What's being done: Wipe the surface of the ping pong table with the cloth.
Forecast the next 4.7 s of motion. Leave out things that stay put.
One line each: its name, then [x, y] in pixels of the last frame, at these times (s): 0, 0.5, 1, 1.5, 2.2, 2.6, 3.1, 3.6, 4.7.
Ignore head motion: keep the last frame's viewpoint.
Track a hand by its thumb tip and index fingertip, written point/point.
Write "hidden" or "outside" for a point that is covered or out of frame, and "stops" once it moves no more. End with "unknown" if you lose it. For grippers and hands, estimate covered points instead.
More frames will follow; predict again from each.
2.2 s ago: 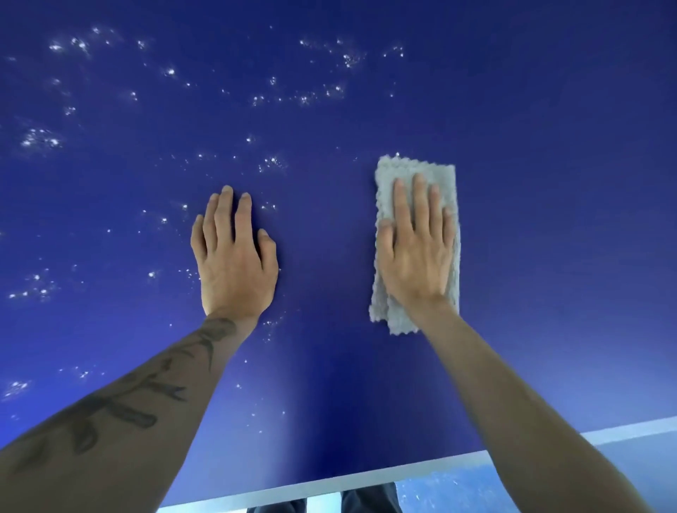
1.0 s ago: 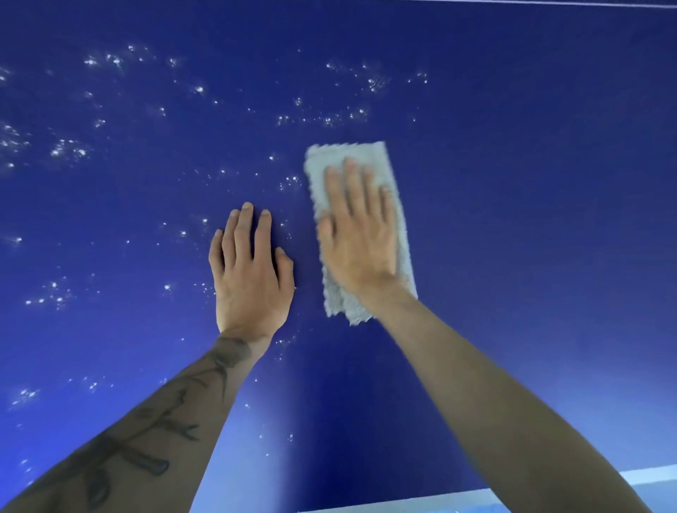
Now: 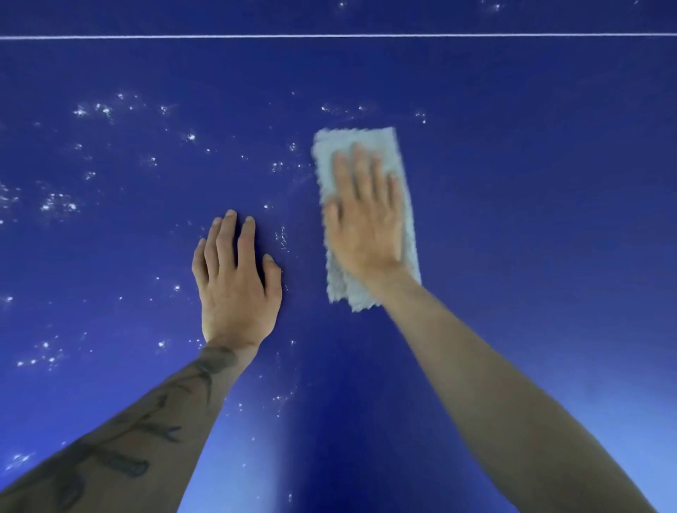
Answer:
light grey cloth: [366, 217] [368, 224] [377, 181] [357, 149] [371, 220] [283, 194] [226, 164] [234, 208] [303, 257]
left hand: [257, 255]/[238, 222] [257, 255]/[239, 222] [257, 255]/[238, 222] [258, 255]/[239, 221] [247, 257]/[230, 220] [163, 253]/[143, 218] [162, 254]/[143, 218] [164, 254]/[143, 218] [158, 256]/[143, 220]
right hand: [337, 195]/[347, 151] [339, 203]/[346, 159] [348, 157]/[362, 115] [326, 127]/[337, 84] [338, 198]/[346, 155] [247, 172]/[255, 129] [189, 151]/[184, 108] [198, 204]/[188, 161] [270, 237]/[274, 192]

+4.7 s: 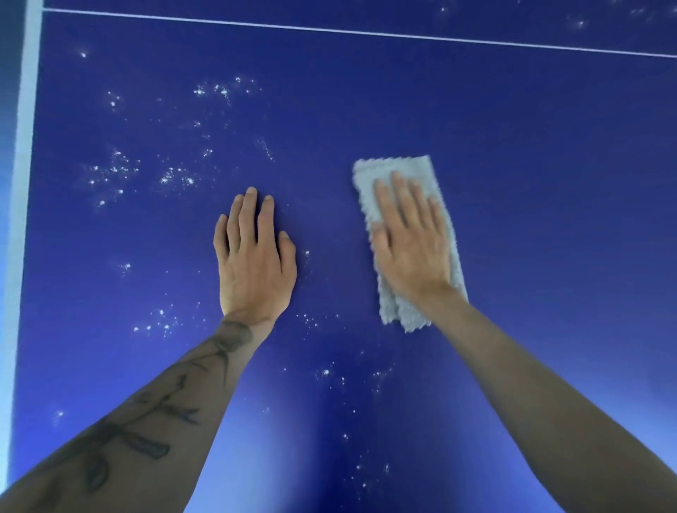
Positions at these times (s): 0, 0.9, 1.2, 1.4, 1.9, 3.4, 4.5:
light grey cloth: [408, 241] [336, 310] [395, 270] [353, 336] [357, 366] [375, 422] [406, 498]
left hand: [275, 231]/[259, 197] [246, 295]/[230, 259] [246, 297]/[229, 260] [246, 297]/[231, 260] [241, 304]/[229, 269] [257, 389]/[240, 349] [235, 457]/[225, 410]
right hand: [379, 221]/[383, 179] [305, 299]/[301, 256] [366, 246]/[382, 203] [323, 326]/[316, 282] [324, 356]/[316, 312] [342, 411]/[336, 367] [379, 472]/[386, 425]

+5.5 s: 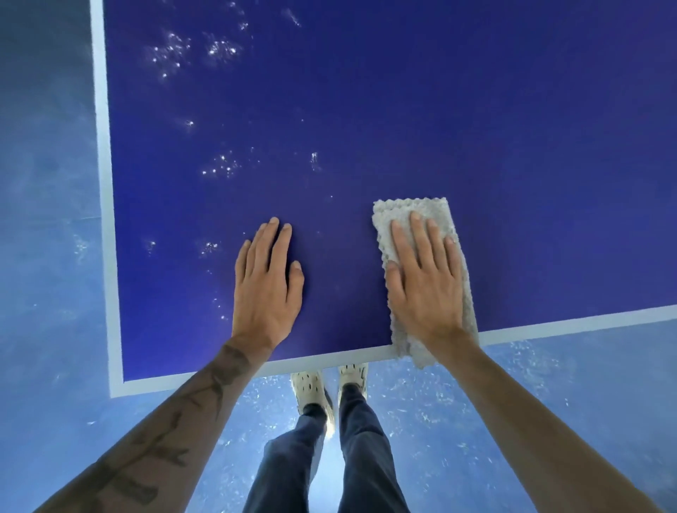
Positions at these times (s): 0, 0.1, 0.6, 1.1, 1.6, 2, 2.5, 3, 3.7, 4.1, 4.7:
light grey cloth: [425, 279] [421, 257] [353, 278] [325, 261] [332, 226] [293, 231] [297, 222] [315, 203] [324, 99] [319, 107] [310, 67]
left hand: [288, 259]/[280, 225] [268, 256]/[259, 221] [184, 200]/[173, 169] [178, 198]/[173, 168] [177, 199]/[171, 168] [179, 200]/[172, 168] [178, 199]/[171, 168] [169, 171]/[165, 145] [178, 110]/[167, 85] stops
right hand: [396, 260]/[402, 221] [394, 236]/[407, 196] [331, 259]/[339, 218] [302, 239]/[315, 200] [310, 204]/[328, 167] [268, 215]/[272, 176] [274, 209]/[274, 168] [291, 187]/[292, 146] [299, 77]/[317, 41] [292, 90]/[299, 53] [285, 42]/[302, 7]

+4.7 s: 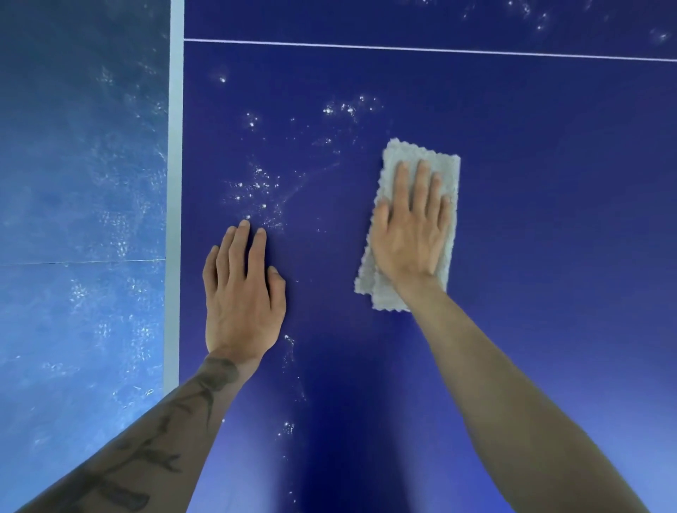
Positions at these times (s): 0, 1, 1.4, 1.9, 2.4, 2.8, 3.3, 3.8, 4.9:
light grey cloth: [410, 225] [414, 169] [386, 190] [358, 180] [345, 197] [274, 167] [269, 172] [282, 240] [348, 330]
left hand: [263, 266]/[250, 231] [240, 221]/[222, 190] [239, 221]/[221, 190] [240, 221]/[222, 189] [226, 225]/[212, 191] [205, 243]/[190, 209] [205, 245]/[191, 211] [207, 246]/[192, 212] [193, 361]/[182, 321]
right hand: [387, 199]/[409, 162] [390, 144]/[409, 107] [357, 172]/[361, 131] [326, 163]/[326, 122] [313, 178]/[316, 136] [237, 148]/[241, 105] [233, 156]/[235, 114] [250, 226]/[246, 182] [319, 312]/[317, 266]

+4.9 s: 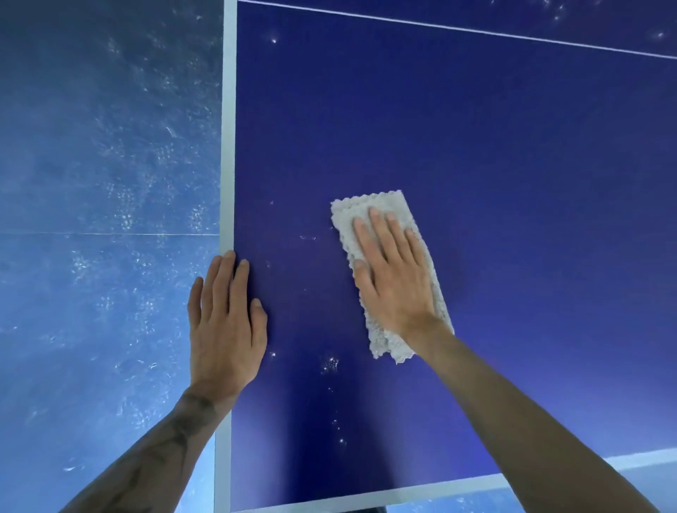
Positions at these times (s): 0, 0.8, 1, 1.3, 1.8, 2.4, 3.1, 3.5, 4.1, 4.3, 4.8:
light grey cloth: [390, 275] [345, 323] [408, 342] [347, 359] [346, 420] [367, 447] [274, 410] [266, 405] [261, 276] [271, 238] [270, 178]
left hand: [248, 299]/[236, 263] [247, 300]/[235, 265] [245, 301]/[235, 265] [244, 316]/[233, 278] [248, 377]/[239, 339] [243, 377]/[238, 338] [211, 360]/[233, 338] [206, 322]/[229, 313] [210, 155]/[232, 135] [213, 134]/[238, 126] [217, 82]/[252, 72]
right hand: [364, 259]/[362, 217] [318, 309]/[319, 265] [383, 319]/[389, 277] [317, 344]/[319, 297] [315, 407]/[317, 359] [340, 429]/[345, 385] [268, 375]/[306, 347] [268, 368]/[313, 352] [261, 246]/[303, 230] [274, 208]/[319, 201] [275, 155]/[318, 161]

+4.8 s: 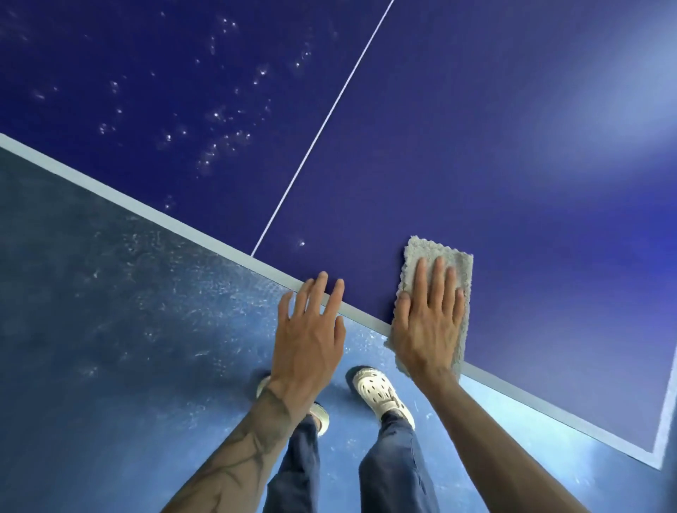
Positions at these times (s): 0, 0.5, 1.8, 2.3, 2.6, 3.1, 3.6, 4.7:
light grey cloth: [432, 309] [319, 257] [188, 200] [193, 175] [181, 195] [172, 180] [182, 170] [160, 103]
left hand: [337, 313]/[334, 279] [234, 269]/[243, 242] [72, 75]/[106, 65] [162, 70]/[199, 70] [174, 79]/[212, 79] [175, 75]/[210, 78] [176, 77]/[211, 79] [165, 47]/[201, 54]
right hand: [411, 295]/[429, 263] [301, 241]/[325, 209] [201, 179]/[238, 187] [215, 158]/[247, 174] [209, 175]/[242, 192] [202, 163]/[233, 184] [216, 153]/[243, 178] [188, 84]/[223, 101]

